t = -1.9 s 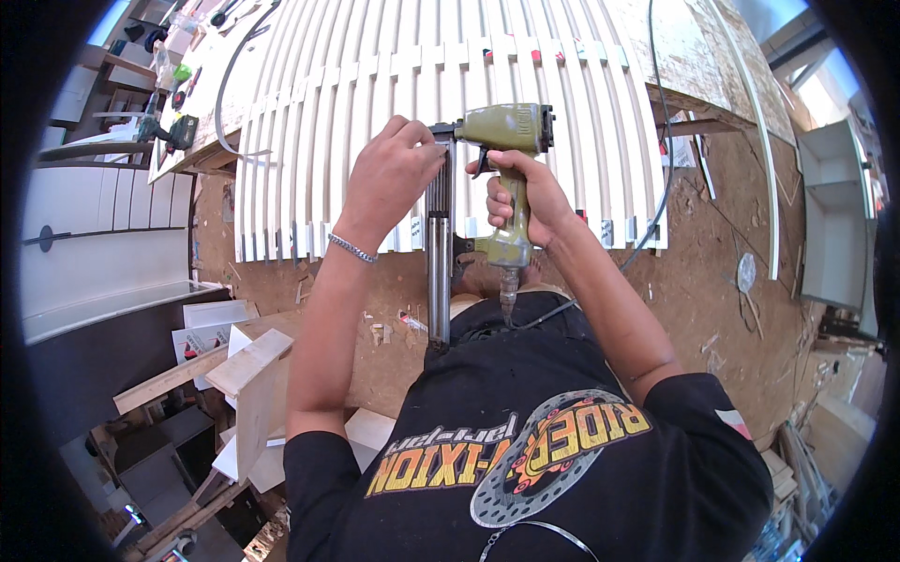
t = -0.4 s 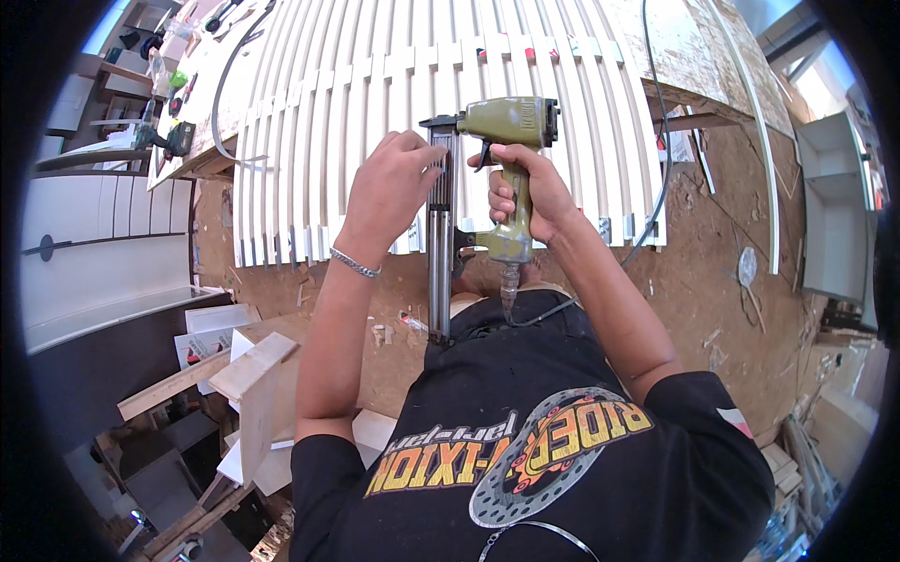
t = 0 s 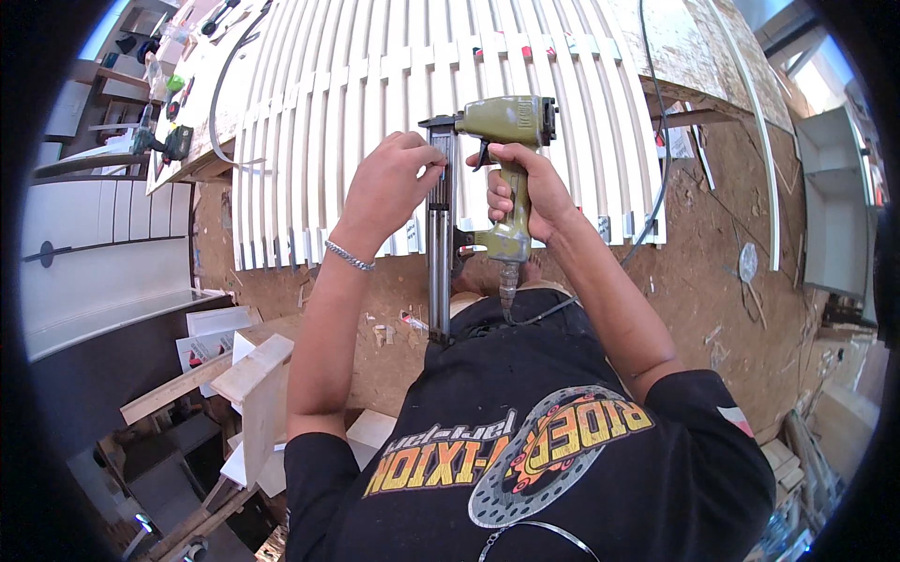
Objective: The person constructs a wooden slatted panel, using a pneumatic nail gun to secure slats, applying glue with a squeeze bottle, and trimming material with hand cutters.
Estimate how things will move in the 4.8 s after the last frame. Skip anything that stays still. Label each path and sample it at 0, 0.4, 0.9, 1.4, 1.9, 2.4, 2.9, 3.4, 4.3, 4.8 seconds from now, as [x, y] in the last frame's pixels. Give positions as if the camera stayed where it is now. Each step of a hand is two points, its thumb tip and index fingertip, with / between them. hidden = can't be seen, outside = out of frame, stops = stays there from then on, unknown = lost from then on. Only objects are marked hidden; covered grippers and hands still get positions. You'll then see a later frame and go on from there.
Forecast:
green pneumatic nail gun: [499, 169] [507, 158] [500, 171] [503, 165] [523, 151] [491, 147] [646, 99] [613, 130] [557, 124] [508, 125]
left hand: [437, 166]/[439, 156] [438, 172]/[437, 150] [442, 184]/[444, 163] [434, 169]/[437, 161] [367, 255]/[377, 259] [349, 220]/[362, 224] [333, 251]/[336, 259] [455, 240]/[455, 236] [399, 284]/[399, 280] [368, 299]/[368, 296]
right hand: [496, 147]/[477, 163] [503, 135]/[481, 151] [497, 146]/[478, 162] [500, 143]/[480, 160] [539, 123]/[513, 135] [497, 130]/[474, 147] [629, 106]/[635, 115] [608, 140]/[623, 147] [550, 134]/[570, 135] [503, 137]/[527, 135]

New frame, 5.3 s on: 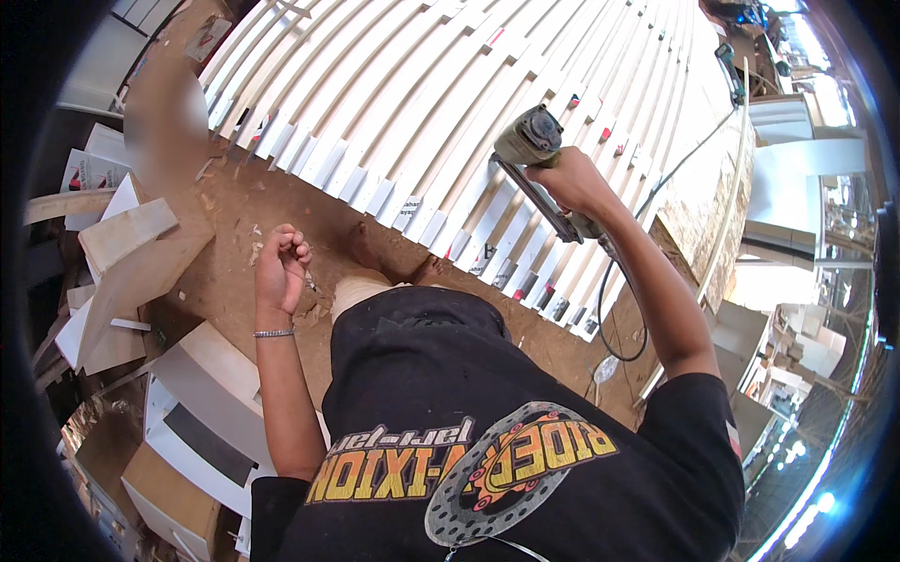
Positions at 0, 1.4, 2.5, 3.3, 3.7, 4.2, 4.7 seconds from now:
green pneumatic nail gun: [543, 166] [502, 117] [416, 76] [356, 44] [328, 36] [277, 24] [253, 22]
left hand: [287, 231]/[289, 228] [260, 217]/[266, 213] [208, 221]/[212, 216] [196, 219]/[199, 214] [189, 221]/[191, 216] [187, 232]/[189, 227] [189, 251]/[193, 247]
right hand: [532, 171]/[543, 181] [492, 125]/[515, 141] [405, 86]/[425, 94] [343, 55]/[365, 61] [314, 47]/[335, 51] [265, 36]/[285, 37] [236, 31]/[255, 30]

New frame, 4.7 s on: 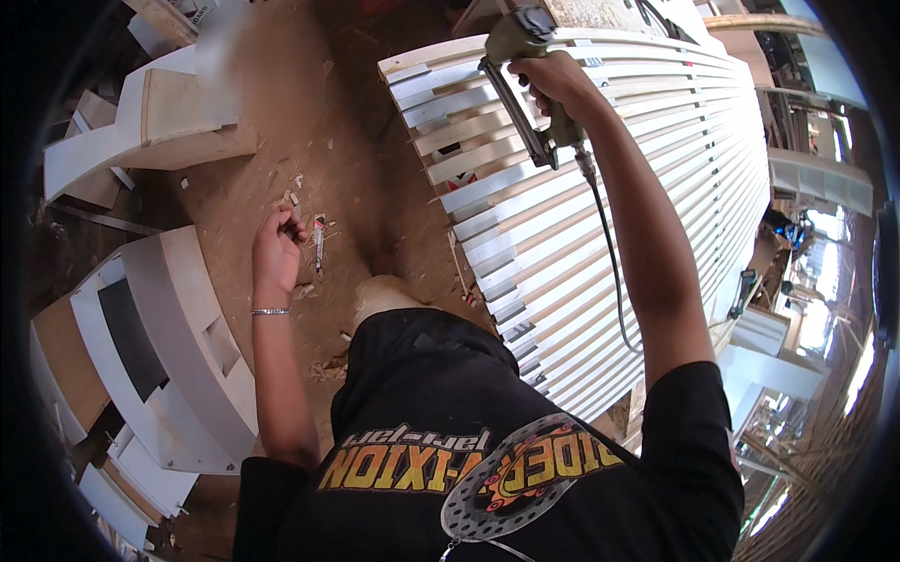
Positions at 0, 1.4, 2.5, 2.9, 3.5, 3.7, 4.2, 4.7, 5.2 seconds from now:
green pneumatic nail gun: [532, 76] [602, 520] [676, 445] [664, 416] [664, 416] [664, 416] [660, 418] [650, 417] [650, 417]
left hand: [282, 213]/[287, 210] [588, 389]/[583, 388] [605, 429]/[607, 425] [624, 404]/[623, 394] [628, 385]/[627, 379] [585, 425]/[585, 424] [538, 451]/[533, 443] [442, 412]/[440, 407] [423, 400]/[425, 400]
right hand: [512, 65]/[526, 84] [574, 519]/[578, 516] [659, 436]/[669, 424] [638, 401]/[653, 393] [639, 401]/[653, 392] [639, 400]/[653, 392] [642, 400]/[655, 392] [603, 413]/[606, 410] [659, 393]/[660, 392]

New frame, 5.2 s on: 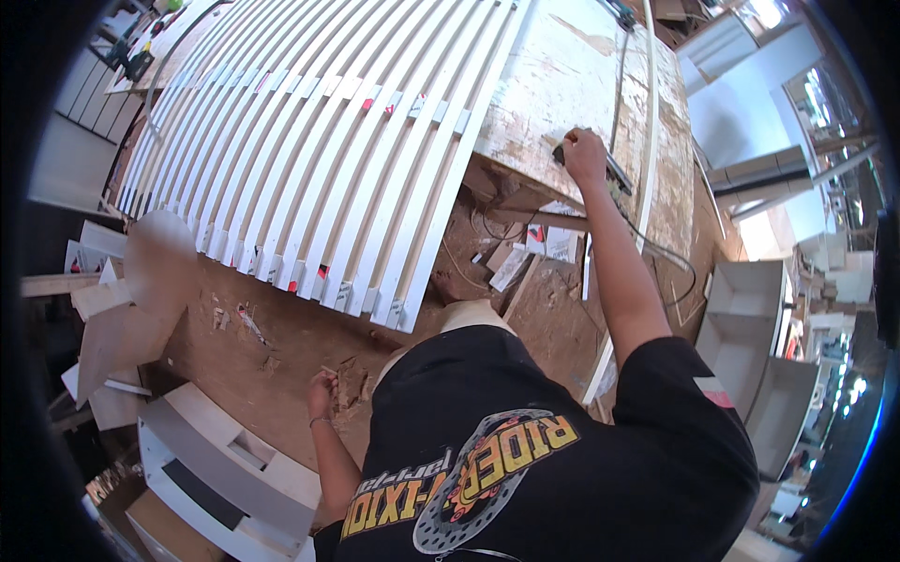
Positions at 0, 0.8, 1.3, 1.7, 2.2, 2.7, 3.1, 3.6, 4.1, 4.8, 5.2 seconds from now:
bunch of small white spacers: hidden hidden hidden hidden [400, 315] [373, 361] [323, 351] [318, 348] [322, 345] [337, 330] [317, 337]
left hand: [326, 375]/[330, 374] [387, 378]/[387, 383] [374, 420]/[375, 417] [296, 352]/[303, 349] [372, 366]/[384, 366] [381, 330]/[406, 345] [335, 334]/[337, 347] [327, 326]/[333, 343] [323, 323]/[341, 331] [336, 305]/[360, 311] [317, 307]/[336, 314]
right hand: [566, 138]/[569, 138] [530, 122]/[538, 123] [479, 230]/[480, 222] [416, 291]/[428, 279] [392, 318]/[410, 300] [381, 345]/[392, 342] [360, 334]/[382, 313] [381, 303]/[392, 294] [336, 328]/[351, 306] [333, 326]/[352, 317] [323, 284]/[340, 269]

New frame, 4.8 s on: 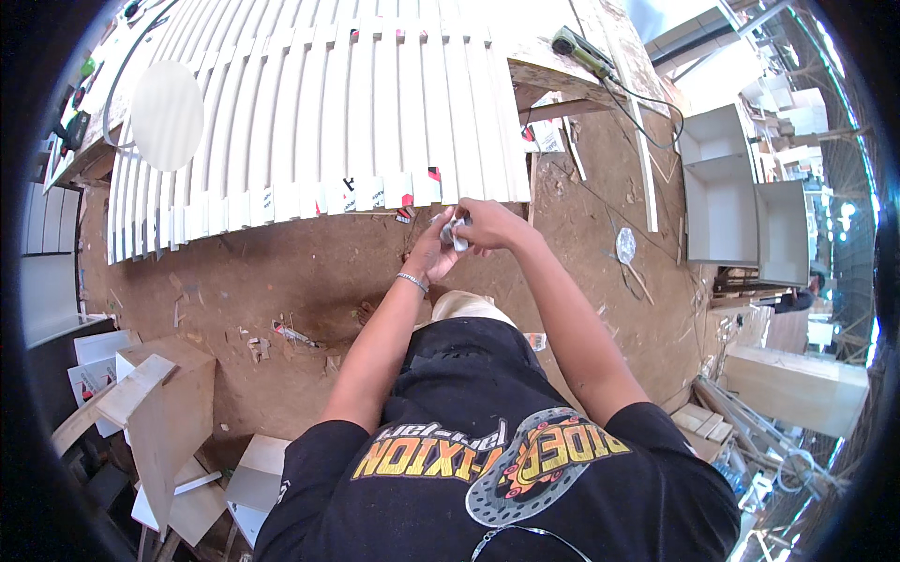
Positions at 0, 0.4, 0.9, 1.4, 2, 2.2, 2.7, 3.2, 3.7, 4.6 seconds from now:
bunch of small white spacers: [456, 233] [436, 252] [438, 264] [505, 268] [576, 277] [579, 284] [497, 104] hidden hidden hidden
bunch of small white spacers: hidden hidden hidden hidden hidden hidden hidden [393, 199] [404, 201] [376, 248]
left hand: [448, 207]/[466, 209] [427, 219]/[445, 221] [427, 227]/[441, 237] [520, 266]/[501, 255] [589, 279]/[588, 248] [604, 272]/[600, 243] [526, 209]/[519, 222] [380, 200]/[406, 204] [391, 183]/[415, 194] [375, 228]/[384, 237]
right hand: [457, 224]/[466, 214] [435, 186]/[440, 172] [436, 228]/[445, 223] [503, 259]/[487, 257] [577, 261]/[567, 253] [589, 269]/[574, 264] [509, 100]/[507, 108] [405, 181]/[418, 176] [414, 197]/[420, 188] [388, 204]/[397, 185]

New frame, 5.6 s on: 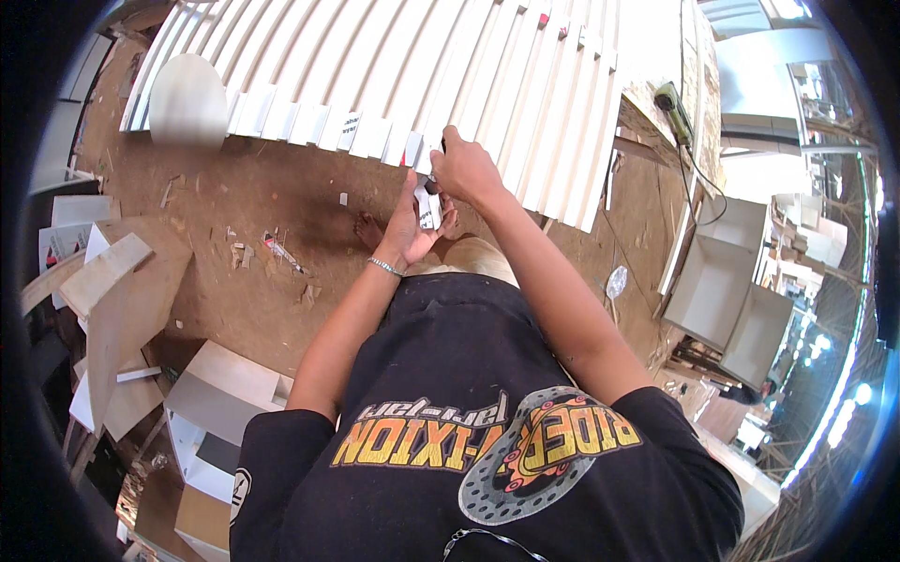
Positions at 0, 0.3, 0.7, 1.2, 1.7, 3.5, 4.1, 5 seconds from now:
bunch of small white spacers: [427, 205] [427, 225] [398, 214] [387, 216] [376, 220] [652, 211] [604, 263] hidden
left hand: [407, 173]/[440, 184] [418, 178]/[450, 187] [394, 194]/[411, 191] [385, 194]/[402, 189] [359, 185]/[380, 181] [667, 217]/[678, 190] [616, 269]/[612, 250] [330, 195]/[342, 191]
right hand: [433, 152]/[451, 145] [426, 183]/[436, 181] [408, 136]/[425, 131] [389, 177]/[409, 171] [368, 157]/[384, 150] [664, 202]/[656, 183] [604, 258]/[600, 250] [478, 93]/[471, 91]

